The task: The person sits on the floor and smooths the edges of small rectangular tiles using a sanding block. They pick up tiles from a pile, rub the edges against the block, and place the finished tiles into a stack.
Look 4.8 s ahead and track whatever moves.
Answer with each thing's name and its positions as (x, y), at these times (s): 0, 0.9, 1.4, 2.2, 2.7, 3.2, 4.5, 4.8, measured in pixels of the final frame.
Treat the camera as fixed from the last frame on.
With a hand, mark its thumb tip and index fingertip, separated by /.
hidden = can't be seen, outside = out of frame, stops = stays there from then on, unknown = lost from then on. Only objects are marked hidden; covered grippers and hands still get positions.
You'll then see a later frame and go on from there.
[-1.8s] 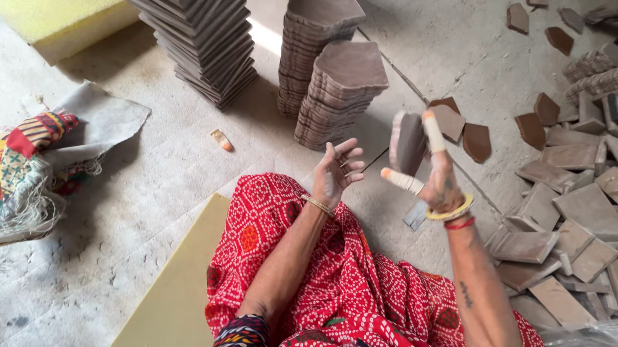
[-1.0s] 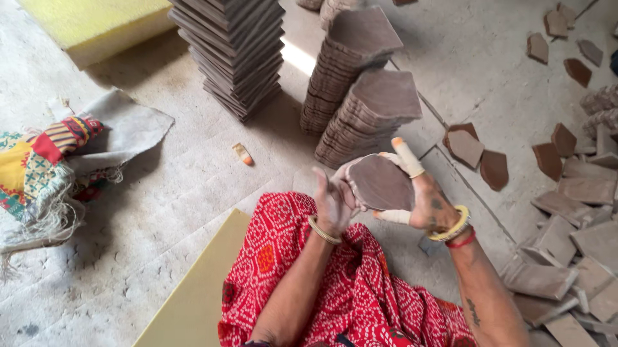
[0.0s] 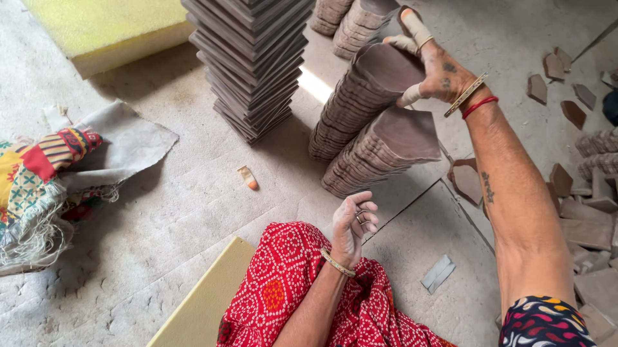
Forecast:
grey-blue sandpaper piece: (437, 274) (437, 274) (437, 274) (437, 274) (437, 274) (441, 278) (443, 286) (441, 287)
left hand: (347, 199)/(367, 196) (346, 206)/(361, 203) (371, 208)/(375, 208) (369, 292)/(372, 278) (371, 289)/(374, 279) (417, 267)/(418, 254) (441, 282)/(439, 284) (423, 283)/(433, 279)
right hand: (402, 107)/(407, 9) (462, 113)/(483, 65) (415, 290)/(428, 265) (428, 288)/(434, 283) (411, 287)/(426, 275) (450, 287)/(457, 284) (453, 296)/(434, 283) (428, 295)/(426, 284)

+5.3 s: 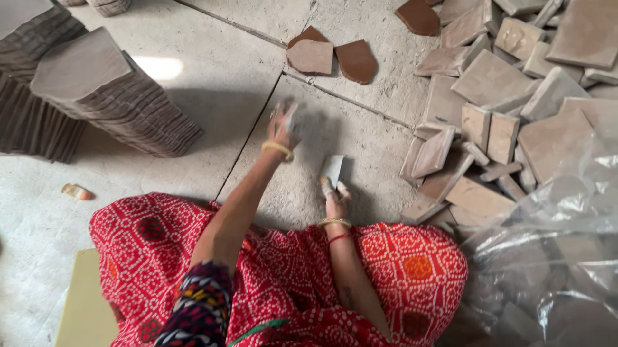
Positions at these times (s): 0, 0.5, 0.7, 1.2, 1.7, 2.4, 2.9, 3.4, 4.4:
grey-blue sandpaper piece: (333, 171) (325, 174) (321, 176) (325, 169) (322, 184) (289, 210) (305, 190) (280, 179) (285, 173)
brown shield-shaped tile: (311, 56) (310, 55) (322, 66) (303, 126) (277, 172) (277, 172) (277, 172) (277, 172) (277, 162)
left hand: (303, 125)/(306, 97) (320, 79)/(330, 38) (316, 88)/(319, 44) (297, 124)/(307, 114) (269, 167)/(257, 146) (281, 189)/(282, 183) (276, 184)/(270, 145) (269, 191)/(265, 146) (276, 190)/(279, 153)
right hand: (325, 179)/(329, 180) (322, 182)/(327, 182) (317, 184)/(322, 186) (319, 173)/(324, 174) (319, 184)/(326, 177) (282, 208)/(283, 201) (303, 197)/(306, 178) (276, 204)/(281, 193) (281, 197)/(285, 175)

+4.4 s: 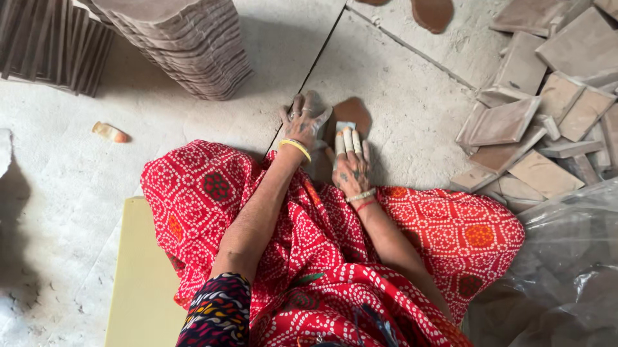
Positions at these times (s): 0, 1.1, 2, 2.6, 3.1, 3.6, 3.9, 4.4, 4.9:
grey-blue sandpaper piece: (346, 131) (357, 122) (354, 102) (334, 125) (349, 90) (358, 123) (357, 123) (352, 120) (339, 94)
left hand: (324, 146)/(332, 107) (330, 148)/(339, 98) (329, 147)/(334, 100) (323, 145)/(319, 86) (329, 150)/(322, 85) (328, 150)/(335, 102) (325, 149)/(334, 103) (325, 148)/(325, 100) (318, 147)/(327, 93)
right hand: (334, 154)/(340, 132) (344, 144)/(351, 122) (343, 131)/(347, 118) (335, 141)/(326, 127) (337, 119)/(338, 99) (354, 135)/(339, 122) (349, 140)/(350, 120) (336, 146)/(326, 124) (335, 126)/(319, 114)

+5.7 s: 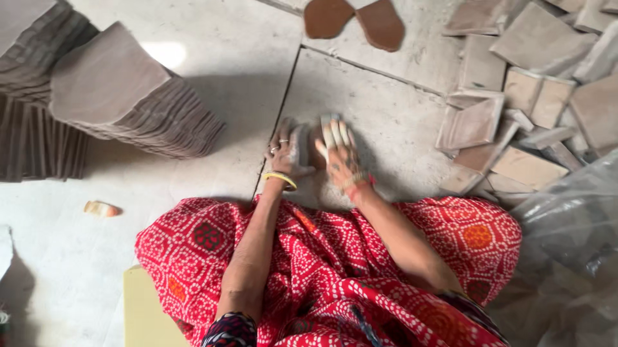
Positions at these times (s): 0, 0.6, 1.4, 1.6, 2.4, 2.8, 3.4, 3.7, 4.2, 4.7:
grey-blue sandpaper piece: (331, 122) (341, 117) (326, 131) (324, 121) (341, 141) (334, 122) (330, 107) (333, 107) (326, 155) (337, 173)
brown shield-shaped tile: (322, 147) (326, 145) (329, 138) (321, 146) (330, 139) (325, 145) (325, 146) (326, 145) (333, 138) (336, 146)
left hand: (317, 172)/(298, 123) (317, 173)/(313, 129) (315, 172)/(305, 121) (319, 171)/(291, 117) (317, 174)/(308, 127) (320, 169)/(296, 120) (319, 171)/(308, 125) (320, 170)/(305, 127) (316, 172)/(305, 126) (321, 157)/(359, 122)
right hand: (324, 148)/(318, 136) (337, 162)/(334, 150) (324, 154)/(315, 138) (324, 151)/(312, 139) (341, 155)/(324, 139) (324, 141)/(322, 128) (328, 139)/(315, 128) (334, 139)/(321, 122) (340, 168)/(324, 160) (339, 188)/(335, 178)

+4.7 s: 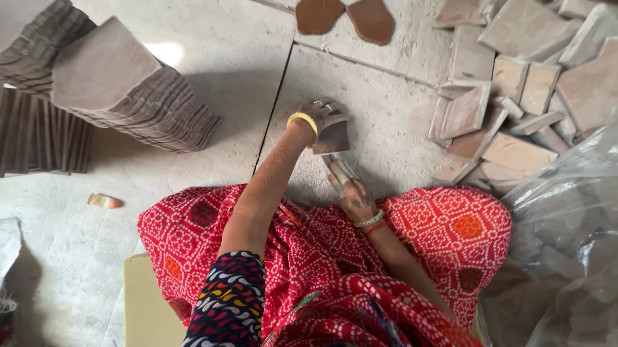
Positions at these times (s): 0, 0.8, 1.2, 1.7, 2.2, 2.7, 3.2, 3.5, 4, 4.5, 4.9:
grey-blue sandpaper piece: (332, 162) (320, 155) (315, 145) (311, 118) (319, 125) (320, 137) (336, 124) (332, 121) (334, 139) (331, 122) (302, 136)
brown shield-shaped tile: (331, 136) (325, 143) (326, 140) (312, 146) (316, 147) (328, 139) (323, 149) (322, 150) (325, 146) (316, 147) (325, 145)
left hand: (317, 147)/(353, 112) (316, 177)/(298, 121) (313, 175)/(299, 117) (320, 178)/(296, 120) (318, 177)/(292, 120) (320, 177)/(311, 110) (330, 179)/(306, 121) (332, 179)/(304, 122) (333, 182)/(309, 124) (295, 174)/(286, 139) (284, 175)/(277, 144)
right hand: (334, 177)/(330, 167) (314, 175)/(314, 155) (311, 156)/(301, 141) (307, 145)/(304, 127) (315, 144)/(316, 136) (324, 155)/(316, 143) (335, 157)/(326, 144) (332, 157)/(317, 142) (340, 156)/(322, 146) (332, 167)/(318, 145) (298, 150)/(307, 136)

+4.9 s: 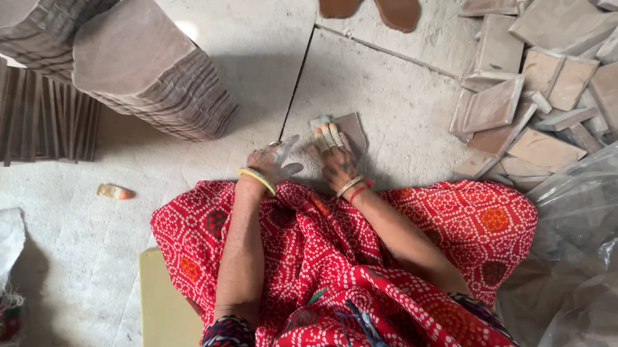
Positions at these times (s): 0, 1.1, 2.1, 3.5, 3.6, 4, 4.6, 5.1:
grey-blue sandpaper piece: (322, 124) (320, 125) (359, 129) (344, 130) (344, 130) (337, 130) (325, 152) (328, 131)
brown shield-shaped tile: (346, 135) (345, 134) (344, 137) (331, 138) (334, 140) (322, 146) (338, 146) (320, 148)
left hand: (302, 165)/(294, 132) (303, 173)/(298, 143) (305, 172)/(300, 141) (337, 110)/(327, 114) (325, 107)/(345, 121) (287, 125)/(325, 120) (286, 128)/(327, 126) (284, 132)/(321, 125)
right hand: (317, 140)/(326, 125) (317, 149)/(317, 142) (370, 158)/(361, 151) (342, 149)/(346, 127) (342, 151)/(344, 130) (340, 151)/(334, 131) (356, 157)/(352, 141) (324, 160)/(323, 149)

